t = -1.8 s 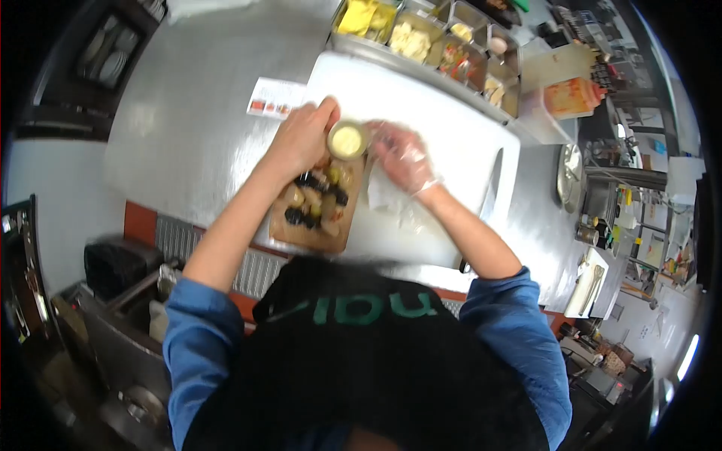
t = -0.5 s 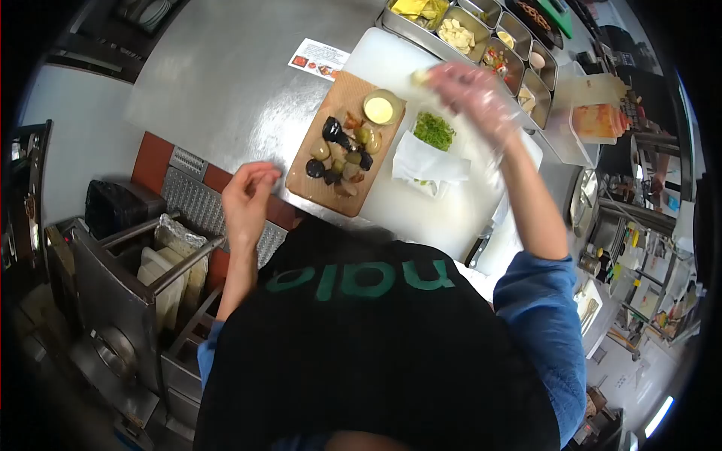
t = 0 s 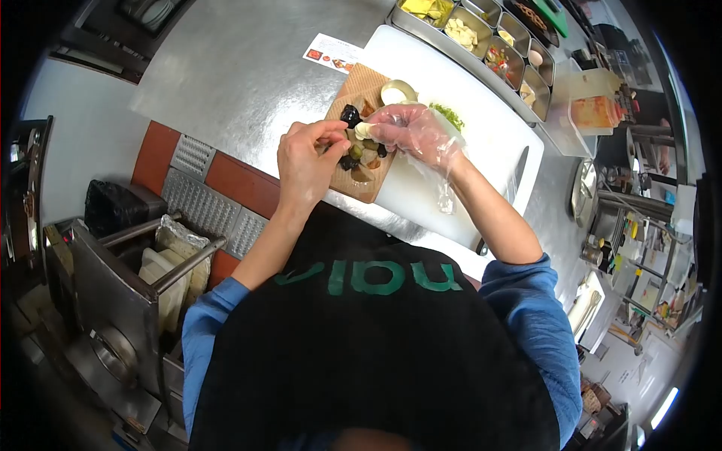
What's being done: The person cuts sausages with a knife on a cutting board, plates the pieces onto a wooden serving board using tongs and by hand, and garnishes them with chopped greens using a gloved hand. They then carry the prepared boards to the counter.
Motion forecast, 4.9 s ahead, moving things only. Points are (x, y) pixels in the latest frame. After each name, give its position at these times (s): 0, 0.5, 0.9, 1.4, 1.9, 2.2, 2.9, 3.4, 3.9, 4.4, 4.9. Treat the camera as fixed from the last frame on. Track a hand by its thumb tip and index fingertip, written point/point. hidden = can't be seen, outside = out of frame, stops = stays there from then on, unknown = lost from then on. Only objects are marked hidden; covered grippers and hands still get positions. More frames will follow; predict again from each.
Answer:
pale garlic slices: (363, 131) (360, 129) (361, 125) (378, 120) hidden hidden hidden hidden (368, 110) (386, 105) (405, 101)
left hand: (344, 143)/(342, 124) (330, 143)/(326, 131) (329, 141)/(325, 130) (324, 140)/(323, 130) (319, 138)/(318, 129) (320, 137)/(318, 129) (312, 142)/(311, 135) (318, 140)/(317, 133) (365, 124)/(357, 109) (353, 123)/(351, 119) (359, 118)/(358, 105)
right hand: (371, 134)/(371, 131) (374, 129)/(370, 123) (376, 121)/(375, 118) (392, 123)/(386, 116) (384, 128)/(374, 113) (373, 147)/(369, 137) (354, 135)/(348, 125) (370, 129)/(373, 121) (377, 108)/(380, 114) (393, 102)/(395, 108) (414, 99)/(414, 101)

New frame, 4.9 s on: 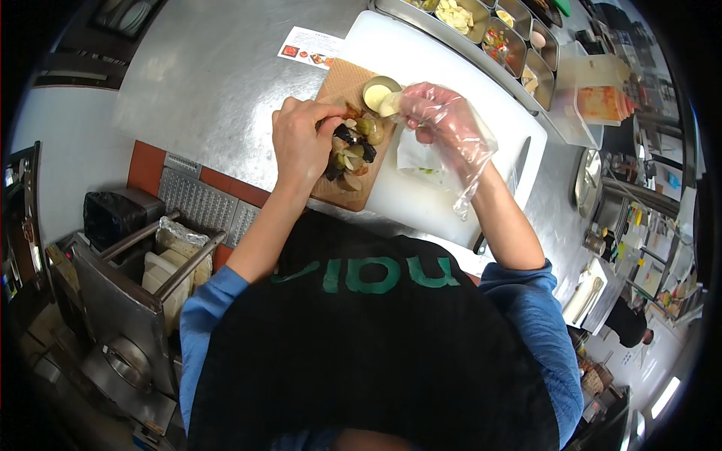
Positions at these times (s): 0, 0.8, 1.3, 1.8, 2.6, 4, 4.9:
pale garlic slices: (389, 105) (362, 139) (401, 98) hidden hidden hidden hidden
left hand: (340, 123)/(338, 109) (352, 136)/(353, 124) (350, 133)/(350, 126) (358, 130)/(357, 126) (333, 196)/(335, 188) (456, 227)/(461, 216) (458, 247)/(467, 233)
right hand: (399, 104)/(400, 105) (364, 128)/(364, 135) (413, 98)/(411, 100) (482, 15)/(485, 17) (442, 204)/(445, 203) (484, 369)/(481, 373) (469, 375)/(471, 379)

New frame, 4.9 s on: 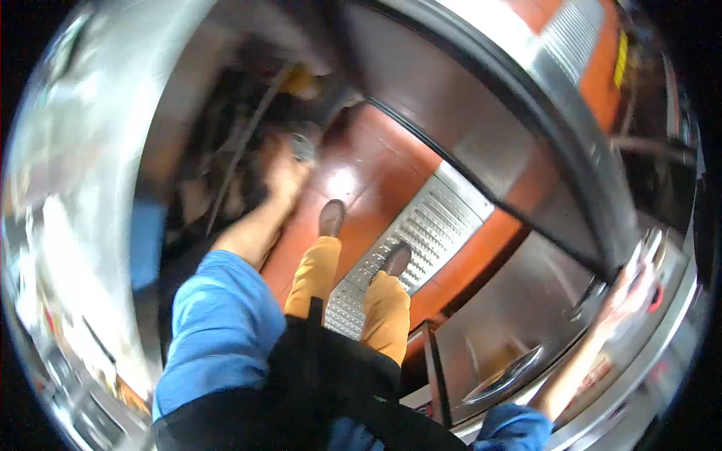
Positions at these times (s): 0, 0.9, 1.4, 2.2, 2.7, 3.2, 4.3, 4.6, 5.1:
can of black olives: (301, 147) (45, 230) stops
clear plastic wrap: (302, 140) (40, 241) (35, 160) (26, 168) stops
handful of black olives: hidden hidden hidden hidden hidden hidden (111, 424) (107, 402) hidden

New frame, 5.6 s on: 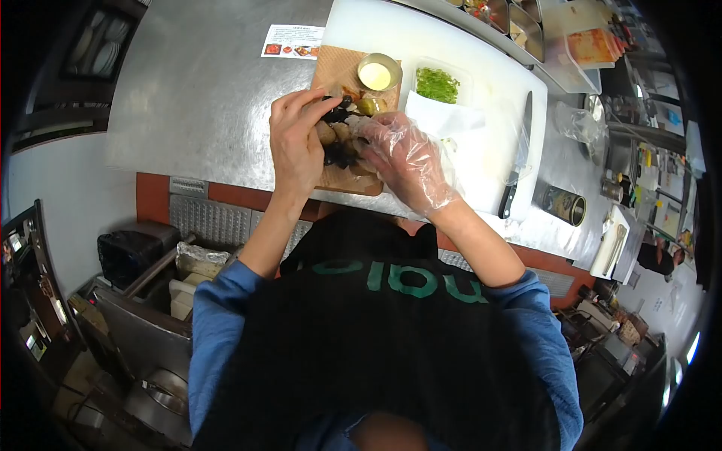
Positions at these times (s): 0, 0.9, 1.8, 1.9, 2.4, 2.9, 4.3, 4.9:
clear plastic wrap: (581, 125) (581, 125) (591, 137) (599, 152) (621, 230) (604, 224) (592, 186) (592, 186)
left hand: (309, 123)/(338, 101) (445, 192)/(457, 175) (596, 137)/(594, 132) (611, 151)/(610, 147) (608, 234)/(613, 234) (597, 227)/(597, 192) (564, 215)/(577, 186) (445, 164)/(442, 144)
right hand: (372, 153)/(366, 131) (488, 225)/(495, 208) (598, 163)/(602, 160) (610, 161)/(609, 152) (614, 244)/(613, 242) (594, 238)/(594, 240) (581, 239)/(576, 234) (457, 91)/(458, 90)

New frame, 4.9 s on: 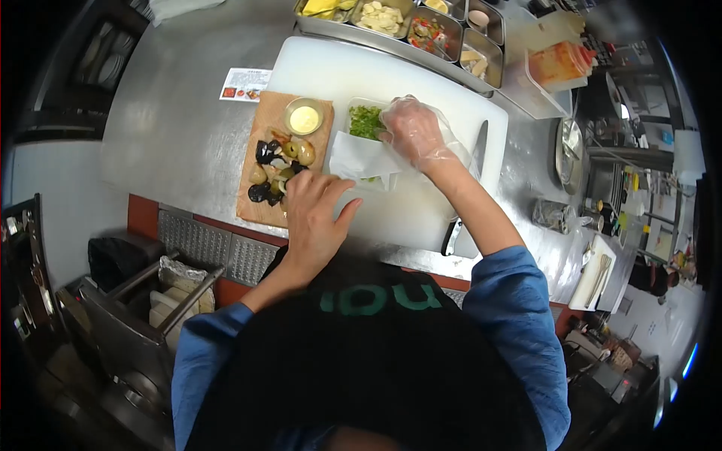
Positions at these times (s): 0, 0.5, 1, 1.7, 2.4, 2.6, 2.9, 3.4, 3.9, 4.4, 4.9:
wooden serving board with vegetables and sauce cup: (283, 160) (283, 160) (283, 160) (277, 168) (275, 167) (275, 184) (269, 204) (239, 237) (88, 285) (44, 292) (46, 318)
sprig of leafy greens: hidden (395, 108) (265, 180) (236, 197) stops
left hand: (356, 204)/(350, 185) (358, 183)/(353, 169) (264, 232)/(256, 231) (254, 225)/(255, 218) (241, 235)/(251, 237) (237, 239)/(259, 231) (235, 254)/(257, 224) (222, 285)/(234, 258) (110, 318)/(116, 290) (68, 318)/(69, 302) (66, 337)/(68, 330)
right hand: (390, 128)/(391, 127) (410, 111)/(409, 106) (290, 168)/(292, 165) (284, 181)/(282, 147) (254, 83)/(287, 90) (249, 95)/(282, 108) (242, 122)/(279, 123) (236, 59)/(258, 42) (141, 93)/(159, 81) (67, 136)/(76, 127) (36, 222)/(38, 213)

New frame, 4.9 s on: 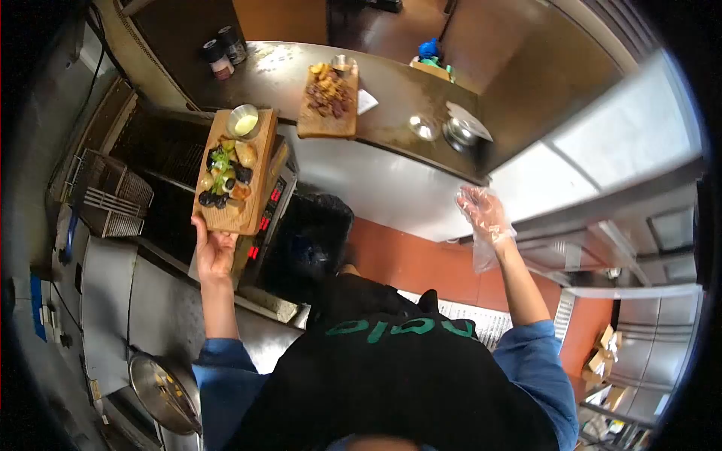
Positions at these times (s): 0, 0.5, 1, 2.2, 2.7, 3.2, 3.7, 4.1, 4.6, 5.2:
wooden serving board with vegetables and sauce cup: (233, 171) (252, 92) (265, 80) (250, 115) hidden hidden hidden hidden hidden hidden
left hand: (192, 217)/(209, 201) (216, 132)/(230, 131) (217, 114)/(233, 118) (356, 290)/(361, 289) outside outside outside outside outside outside
right hand: (459, 198)/(465, 193) (457, 157)/(461, 157) (456, 160)/(458, 158) (439, 135)/(447, 108) (285, 442)/(260, 426) outside outside outside outside outside

